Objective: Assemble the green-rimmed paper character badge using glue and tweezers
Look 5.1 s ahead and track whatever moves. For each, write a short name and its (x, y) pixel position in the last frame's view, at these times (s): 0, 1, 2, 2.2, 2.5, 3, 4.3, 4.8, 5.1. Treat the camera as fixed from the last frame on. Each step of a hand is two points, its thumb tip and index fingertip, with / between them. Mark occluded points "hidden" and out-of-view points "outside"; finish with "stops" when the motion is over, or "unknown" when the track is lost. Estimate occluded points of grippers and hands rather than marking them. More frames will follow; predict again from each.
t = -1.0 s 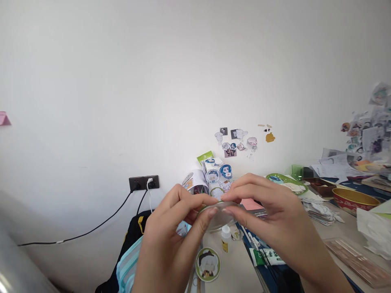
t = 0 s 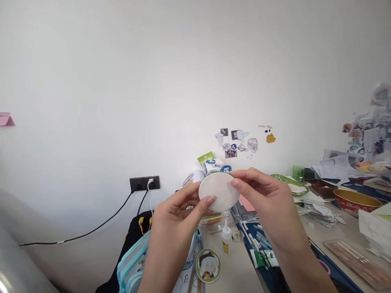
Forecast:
green-rimmed paper character badge: (219, 192) (216, 196) (218, 207) (217, 208) (214, 205) (211, 207) (213, 200) (217, 188) (217, 182)
left hand: (215, 195)/(212, 185) (207, 198)/(209, 183) (206, 204)/(213, 202) (210, 206)/(213, 196) (207, 201)/(209, 194) (200, 201)/(203, 196) (206, 204)/(208, 197) (207, 191)/(212, 207) (209, 191)/(212, 201)
right hand: (232, 180)/(229, 178) (229, 186)/(228, 190) (224, 196)/(220, 200) (224, 194)/(223, 197) (223, 195)/(223, 199) (220, 195)/(226, 206) (225, 196)/(220, 200) (232, 197)/(218, 198) (225, 201)/(217, 203)

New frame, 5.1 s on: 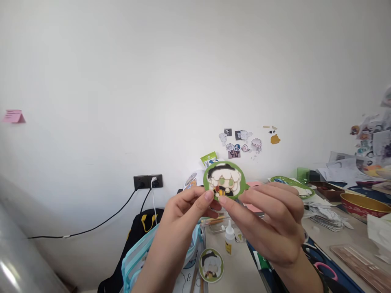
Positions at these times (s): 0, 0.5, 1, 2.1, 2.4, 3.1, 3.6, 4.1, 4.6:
green-rimmed paper character badge: (224, 181) (219, 176) (219, 204) (209, 197) (212, 193) (214, 185) (213, 188) (212, 187) (215, 180)
left hand: (216, 190)/(218, 200) (217, 191)/(218, 202) (220, 198)/(209, 181) (210, 194)/(198, 178) (215, 191)/(201, 174) (225, 200)/(198, 166) (226, 203)/(200, 168) (221, 205)/(193, 165) (219, 195)/(221, 212)
right hand: (232, 201)/(225, 202) (226, 194)/(234, 207) (228, 228)/(228, 235) (222, 215)/(225, 233) (224, 206)/(231, 230) (225, 197)/(232, 223) (225, 192)/(230, 222) (224, 187)/(229, 216) (225, 191)/(228, 220)

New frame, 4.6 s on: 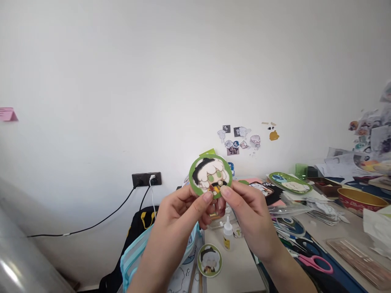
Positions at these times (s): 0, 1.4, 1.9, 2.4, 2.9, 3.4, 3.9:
green-rimmed paper character badge: (211, 177) (209, 184) (208, 186) (209, 187) (211, 189) (210, 186) (216, 187)
left hand: (215, 192)/(217, 209) (223, 201)/(219, 207) (225, 203)/(218, 219) (225, 205)/(221, 221) (228, 205)/(221, 225) (226, 198)/(221, 219) (223, 195)/(219, 216)
right hand: (222, 187)/(225, 217) (232, 192)/(231, 226) (229, 193)/(234, 223) (230, 191)/(236, 223) (230, 188)/(239, 220) (225, 189)/(235, 223) (225, 185)/(237, 216)

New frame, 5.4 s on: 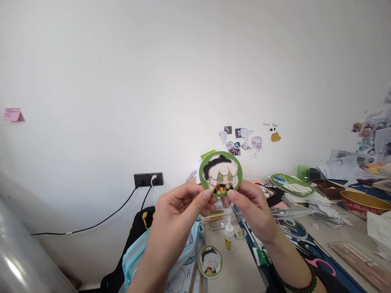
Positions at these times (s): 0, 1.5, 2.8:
green-rimmed paper character badge: (221, 174) (201, 187) (224, 259)
left hand: (213, 190)/(215, 200) (212, 188)/(194, 170) (235, 259)/(221, 238)
right hand: (230, 191)/(230, 208) (217, 198)/(225, 216) (281, 272)/(288, 279)

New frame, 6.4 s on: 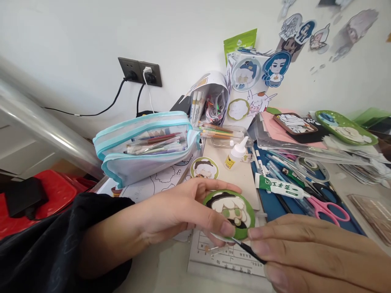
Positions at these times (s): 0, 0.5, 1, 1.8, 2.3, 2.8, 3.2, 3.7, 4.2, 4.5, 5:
green-rimmed paper character badge: (229, 214) (222, 197) (222, 191) (225, 191) (225, 193) (227, 193) (230, 200) (231, 203) (224, 190) (229, 193) (229, 193)
black tweezers: hidden hidden (268, 204) (269, 209) (276, 208) (279, 220) (291, 221) (302, 219) (285, 217) (284, 217) (283, 225)
left hand: (237, 237)/(244, 195) (237, 222)/(236, 176) (241, 213)/(234, 163) (243, 217)/(236, 167) (244, 213)/(235, 167) (244, 217)/(236, 166) (247, 225)/(240, 170) (248, 235)/(241, 173) (248, 223)/(234, 164) (246, 202)/(236, 163) (251, 219)/(235, 163)

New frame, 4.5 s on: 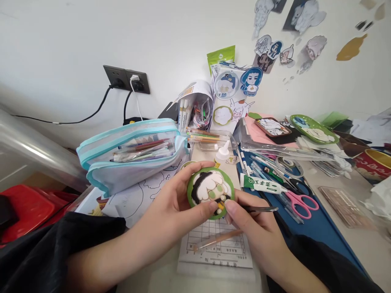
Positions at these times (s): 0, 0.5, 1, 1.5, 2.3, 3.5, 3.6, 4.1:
green-rimmed paper character badge: (211, 193) (210, 192) (208, 193) (209, 190) (212, 195) (196, 173) (201, 181) (179, 165)
black tweezers: (257, 209) (255, 216) (255, 222) (254, 217) (261, 214) (261, 195) (246, 198) (264, 182)
left hand: (224, 199)/(217, 166) (227, 213)/(214, 165) (225, 207)/(213, 165) (226, 207)/(212, 165) (227, 205)/(214, 167) (211, 186)/(195, 151) (217, 194)/(199, 158) (201, 165)/(186, 147)
right hand: (224, 198)/(231, 224) (223, 214)/(217, 228) (221, 213)/(219, 235) (222, 209)/(221, 233) (228, 204)/(224, 229) (233, 186)/(229, 209) (223, 193)/(223, 212) (235, 173)/(236, 197)

